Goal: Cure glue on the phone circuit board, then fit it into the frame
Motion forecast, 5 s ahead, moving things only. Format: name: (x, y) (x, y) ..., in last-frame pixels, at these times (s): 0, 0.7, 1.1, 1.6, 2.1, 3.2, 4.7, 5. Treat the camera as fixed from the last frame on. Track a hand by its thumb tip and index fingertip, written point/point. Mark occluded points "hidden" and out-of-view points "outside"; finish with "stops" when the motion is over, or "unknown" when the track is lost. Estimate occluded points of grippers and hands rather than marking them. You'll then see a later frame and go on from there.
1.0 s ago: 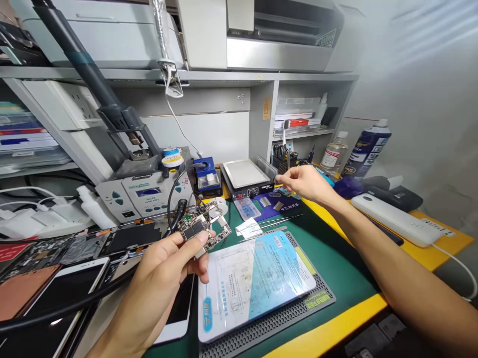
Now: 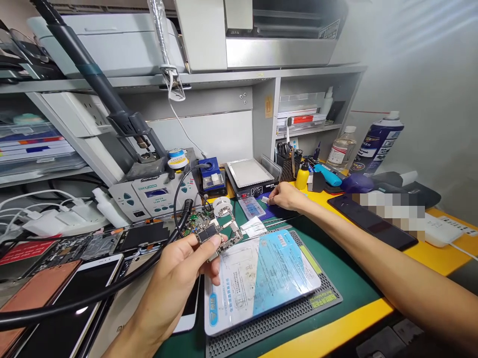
phone circuit board: (219, 235) (219, 235) (221, 234) (221, 235) (219, 236) (219, 237) (226, 240) (230, 244)
left hand: (222, 235)/(219, 256) (221, 237)/(223, 255) (224, 241)/(225, 260) (223, 240)/(225, 258) (218, 238)/(218, 263) (218, 240)/(220, 261) (216, 235)/(224, 258) (220, 239)/(224, 269)
right hand: (263, 197)/(266, 195) (241, 237)/(250, 241) (240, 241)/(252, 249) (240, 239)/(250, 248) (240, 240)/(252, 248) (242, 238)/(248, 246) (265, 221)/(253, 219) (265, 221)/(255, 220)

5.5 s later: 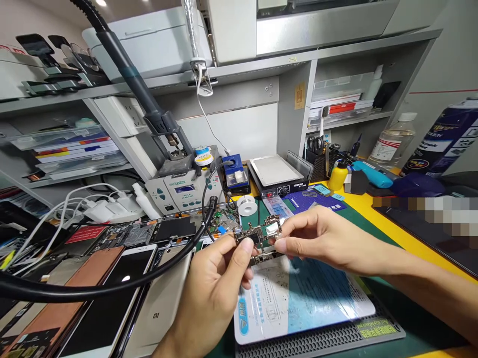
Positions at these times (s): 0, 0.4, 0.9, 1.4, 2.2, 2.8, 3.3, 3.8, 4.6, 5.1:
phone circuit board: (260, 240) (251, 243) (245, 251) (250, 249) (281, 221) (277, 227) (269, 221) (266, 223) (287, 263) (284, 263)
left hand: (254, 242)/(255, 255) (270, 265)/(239, 217) (245, 279)/(242, 214) (221, 224)/(282, 237) (264, 254)/(248, 193) (255, 254)/(247, 205) (250, 254)/(240, 203) (250, 258)/(239, 206) (281, 274)/(282, 227) (282, 272)/(277, 221)
right hand: (274, 247)/(282, 259) (278, 263)/(265, 253) (274, 307)/(265, 228) (291, 244)/(270, 237) (295, 203)/(295, 217) (294, 210)/(291, 222) (290, 237)/(297, 246) (290, 236)/(289, 244) (271, 230)/(253, 258) (269, 246)/(261, 270)

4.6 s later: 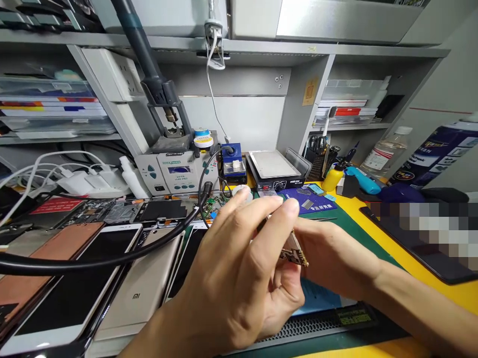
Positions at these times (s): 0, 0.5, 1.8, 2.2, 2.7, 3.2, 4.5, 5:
phone circuit board: (290, 249) (287, 249) (268, 235) (275, 216) (278, 199) (276, 200) (284, 209) (278, 232)
left hand: (279, 261)/(297, 208) (281, 258)/(287, 204) (264, 260)/(247, 195) (255, 251)/(253, 194) (252, 230)/(253, 203) (259, 220)/(259, 229) (267, 226)/(267, 220) (266, 223)/(270, 219)
right hand: (274, 216)/(252, 243) (272, 231)/(261, 255) (271, 221)/(263, 245) (291, 213)/(289, 223) (292, 202)/(296, 214) (291, 203)/(293, 214) (288, 205)/(283, 210) (280, 237)/(277, 248)

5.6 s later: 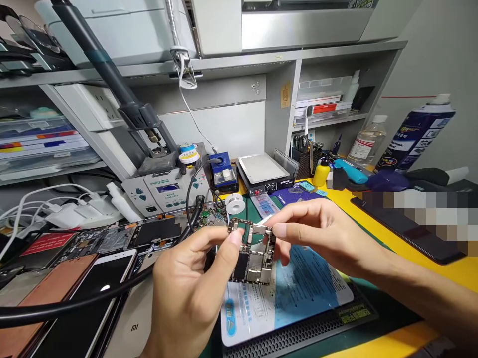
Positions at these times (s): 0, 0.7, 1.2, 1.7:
phone circuit board: (250, 253) (242, 233) (238, 235) (237, 237)
left hand: (245, 233)/(242, 228) (244, 248)/(234, 212) (242, 250)/(231, 212) (237, 254)/(228, 212)
right hand: (272, 230)/(263, 235) (269, 221)/(263, 234) (268, 234)/(260, 244) (266, 239)/(261, 253)

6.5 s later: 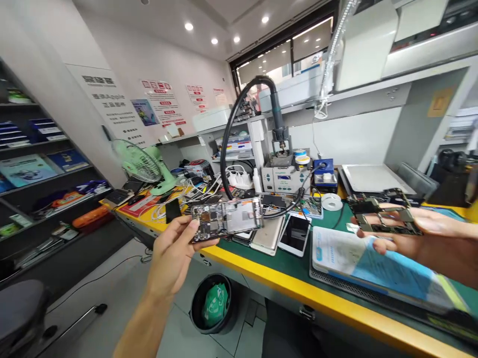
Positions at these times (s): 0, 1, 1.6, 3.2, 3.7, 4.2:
phone circuit board: (384, 216) (405, 207) (400, 208) hidden (404, 205) (385, 215)
open phone frame: (226, 219) (359, 244) (359, 252) (370, 250) stops
left hand: (197, 219)/(199, 216) (330, 228)/(319, 214) (333, 236)/(324, 227) (349, 250)/(344, 254) (354, 271)/(355, 266) (369, 279)/(367, 256)
right hand: (403, 218)/(371, 208) (425, 218)/(401, 207) (416, 217)/(397, 206) unknown

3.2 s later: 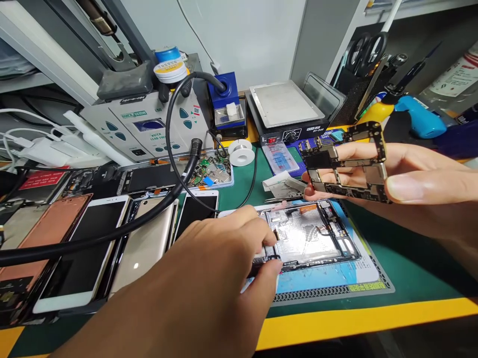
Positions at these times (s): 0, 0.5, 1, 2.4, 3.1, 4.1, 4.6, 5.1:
phone circuit board: hidden (357, 150) (346, 202) (236, 229) (236, 226) (239, 233) (248, 242) (250, 242)
open phone frame: (295, 237) (290, 235) (290, 235) (286, 243) (276, 242) (277, 239) (281, 239) (282, 239)
left hand: (270, 265)/(263, 274) (280, 294)/(281, 286) (300, 299)/(296, 265) (211, 210)/(225, 209) (216, 251)/(239, 242) (207, 259)/(229, 247) (212, 265)/(238, 260) (215, 264)/(242, 261)

